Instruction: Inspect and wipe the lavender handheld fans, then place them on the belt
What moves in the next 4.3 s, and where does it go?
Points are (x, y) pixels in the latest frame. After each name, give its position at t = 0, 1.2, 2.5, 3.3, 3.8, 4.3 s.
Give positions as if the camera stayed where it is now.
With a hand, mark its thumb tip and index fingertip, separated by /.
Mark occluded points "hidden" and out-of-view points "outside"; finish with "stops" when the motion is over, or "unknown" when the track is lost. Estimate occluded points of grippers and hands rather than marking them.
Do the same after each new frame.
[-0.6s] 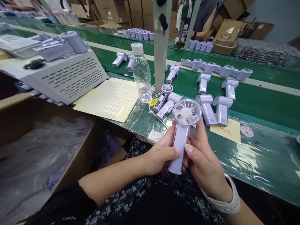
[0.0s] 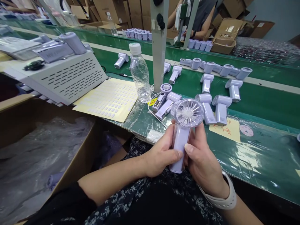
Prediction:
lavender handheld fan: (184, 129) (185, 131) (194, 136) (228, 134) outside outside
lavender handheld fan: (234, 89) (234, 89) (234, 89) (234, 89) (234, 89) (275, 48)
left hand: (189, 155)/(185, 135) (191, 156)/(185, 137) (194, 155)/(194, 148) (179, 157)/(189, 144) unknown
right hand: (184, 142)/(195, 111) (183, 146)/(196, 111) (203, 133)/(205, 111) (226, 134)/(234, 115) (277, 119)/(280, 110) (227, 92)/(231, 93)

